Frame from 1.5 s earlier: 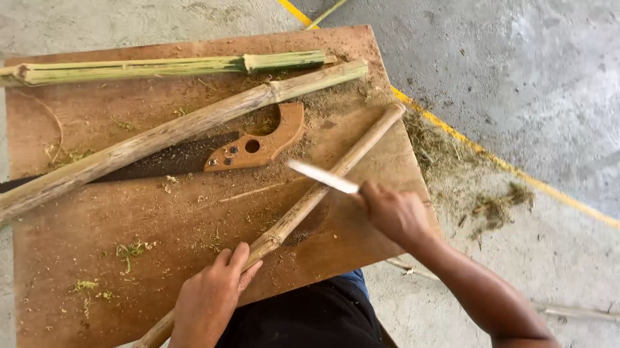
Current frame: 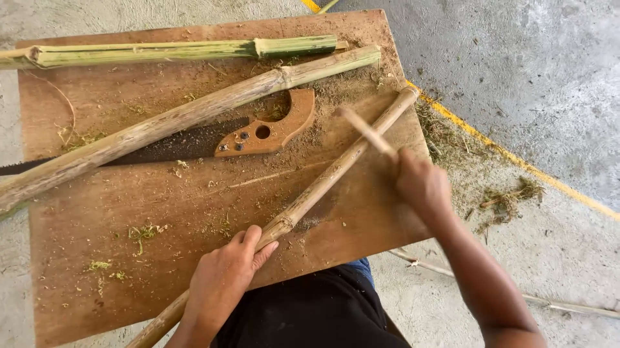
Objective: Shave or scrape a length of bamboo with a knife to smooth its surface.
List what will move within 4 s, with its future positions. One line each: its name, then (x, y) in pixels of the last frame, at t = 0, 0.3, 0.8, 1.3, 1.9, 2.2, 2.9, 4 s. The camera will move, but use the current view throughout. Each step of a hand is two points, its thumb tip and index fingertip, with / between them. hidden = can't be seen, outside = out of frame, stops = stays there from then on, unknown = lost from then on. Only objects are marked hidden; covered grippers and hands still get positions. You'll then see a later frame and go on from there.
thin tan bamboo stick: (284, 222) (282, 222) (283, 226) (283, 228) (285, 231) (285, 231) (279, 228) (280, 235)
knife with dark handle: (382, 145) (368, 154) (384, 139) (403, 112) (402, 122) (413, 101) (355, 159) (342, 169)
left hand: (274, 248)/(254, 246) (275, 249)/(251, 246) (274, 245)/(251, 243) (276, 258)/(252, 242) stops
right hand: (382, 177)/(397, 184) (375, 174)/(384, 181) (396, 155)/(406, 164) (408, 124)/(421, 140) (406, 148)/(416, 158) (418, 116)/(431, 134) (371, 169)/(380, 174) (389, 143)/(397, 145)

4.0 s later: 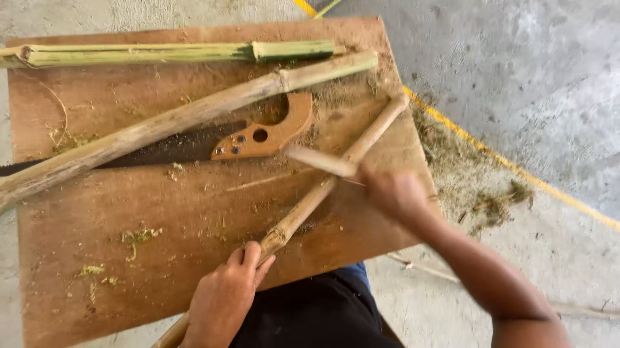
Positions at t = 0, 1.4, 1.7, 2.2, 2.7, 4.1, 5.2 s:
knife with dark handle: (340, 168) (396, 96) (362, 140) (429, 102) (350, 173) (364, 157) (407, 139)
left hand: (270, 262)/(250, 255) (270, 260)/(252, 256) (270, 259)/(250, 254) (270, 266)/(252, 258) (273, 253)/(255, 251) (269, 249)/(252, 251) (281, 250)/(264, 249)
right hand: (387, 143)/(395, 145) (401, 106)/(415, 127) (406, 123)/(412, 125) (433, 116)/(440, 141) (368, 184)/(384, 190) (402, 159)/(409, 162) (415, 155)/(424, 175)

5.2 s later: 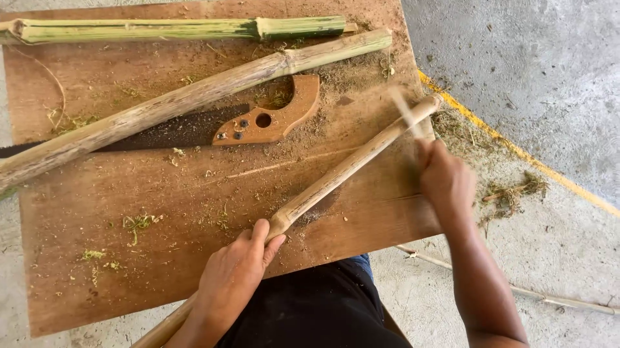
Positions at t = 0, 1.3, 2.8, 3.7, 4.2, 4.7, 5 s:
knife with dark handle: (414, 128) (420, 109) (367, 160) (346, 174) (363, 159) (346, 175) (475, 117)
right hand: (421, 145)/(430, 166) (427, 129)/(438, 149) (382, 176)/(393, 185) (372, 181)/(389, 184) (384, 167)/(391, 163) (361, 189)/(373, 188) (474, 128)/(482, 151)

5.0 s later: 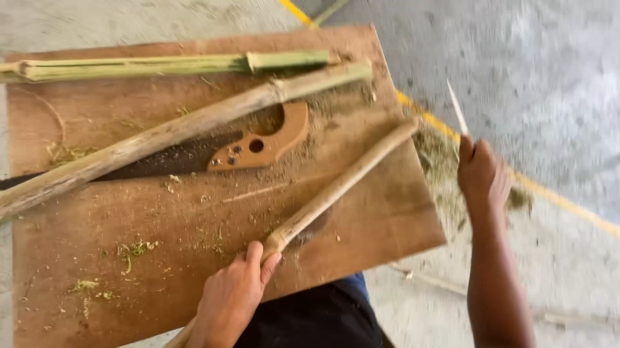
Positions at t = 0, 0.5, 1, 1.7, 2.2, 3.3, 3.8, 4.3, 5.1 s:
thin tan bamboo stick: (279, 238) (280, 225) (281, 222) (279, 227) (280, 222) (289, 217) (289, 224) (293, 224) (282, 230)
knife with dark handle: (462, 125) (402, 146) (333, 199) (400, 122) (414, 116) (358, 169) (367, 157) (364, 162) (393, 146)
left hand: (275, 249)/(254, 250) (269, 261)/(251, 240) (274, 246)/(256, 231) (272, 246)/(254, 237) (275, 246)/(256, 245) (261, 265)/(241, 255) (262, 268)/(243, 263) (261, 271)/(243, 270) (252, 278)/(230, 271)
right hand: (462, 136)/(470, 157) (406, 160)/(416, 163) (353, 220)/(338, 203) (406, 164)/(406, 160) (422, 143)/(422, 120) (377, 183)/(388, 179) (382, 167)/(393, 176) (373, 172)/(386, 169) (402, 166)/(410, 161)

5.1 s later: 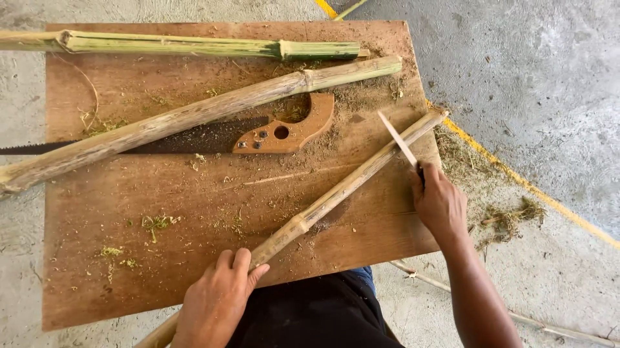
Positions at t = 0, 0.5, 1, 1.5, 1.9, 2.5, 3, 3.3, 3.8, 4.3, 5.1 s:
thin tan bamboo stick: (296, 226) (295, 226) (297, 235) (303, 230) (305, 215) (307, 219) (308, 213) (316, 203) (317, 196) (357, 179) (361, 169)
knife with dark handle: (408, 154) (434, 119) (467, 120) (380, 157) (423, 133) (352, 194) (422, 117) (339, 196) (403, 137) (401, 138) (423, 127)
left hand: (265, 271)/(244, 262) (261, 273)/(242, 271) (262, 273)/(243, 269) (267, 273)/(247, 263) (275, 260)/(252, 259) (279, 258)/(257, 257) (259, 271)/(233, 266) (280, 247)/(254, 249) (227, 292)/(205, 292) (295, 252)/(280, 261) (310, 235)/(297, 245)
right hand: (415, 174)/(424, 169) (447, 141)/(449, 156) (469, 136)/(481, 155) (394, 170)/(409, 176) (439, 153)/(444, 163) (405, 150)/(420, 162) (426, 129)/(437, 151) (352, 202)/(366, 209) (407, 147)/(420, 165) (406, 153)/(416, 172) (425, 141)/(439, 160)

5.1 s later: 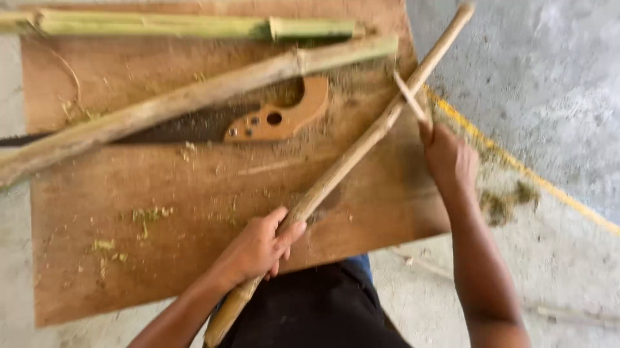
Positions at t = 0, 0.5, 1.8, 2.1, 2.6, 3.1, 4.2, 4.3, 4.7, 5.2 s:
thin tan bamboo stick: (355, 155) (350, 165) (349, 171) (350, 175) (353, 167) (354, 165) (353, 157) (352, 152) (348, 160) (339, 164)
knife with dark handle: (419, 112) (393, 141) (371, 156) (367, 158) (376, 141) (359, 154) (378, 126) (401, 98) (394, 133) (349, 177)
left hand: (302, 223)/(289, 233) (286, 260)/(278, 250) (284, 255)/(294, 265) (290, 253)/(294, 266) (292, 253)/(297, 264) (296, 258)/(300, 256) (291, 268)/(281, 257) (291, 263)/(279, 247) (269, 271)/(270, 259) (252, 275)/(241, 267)
right hand: (422, 126)/(435, 146) (393, 169)/(409, 160) (376, 179)/(387, 189) (382, 155)/(400, 167) (389, 154)/(400, 164) (374, 165)/(380, 171) (392, 134)/(403, 149) (401, 131)/(412, 148) (402, 147)/(412, 154) (356, 198)/(364, 179)

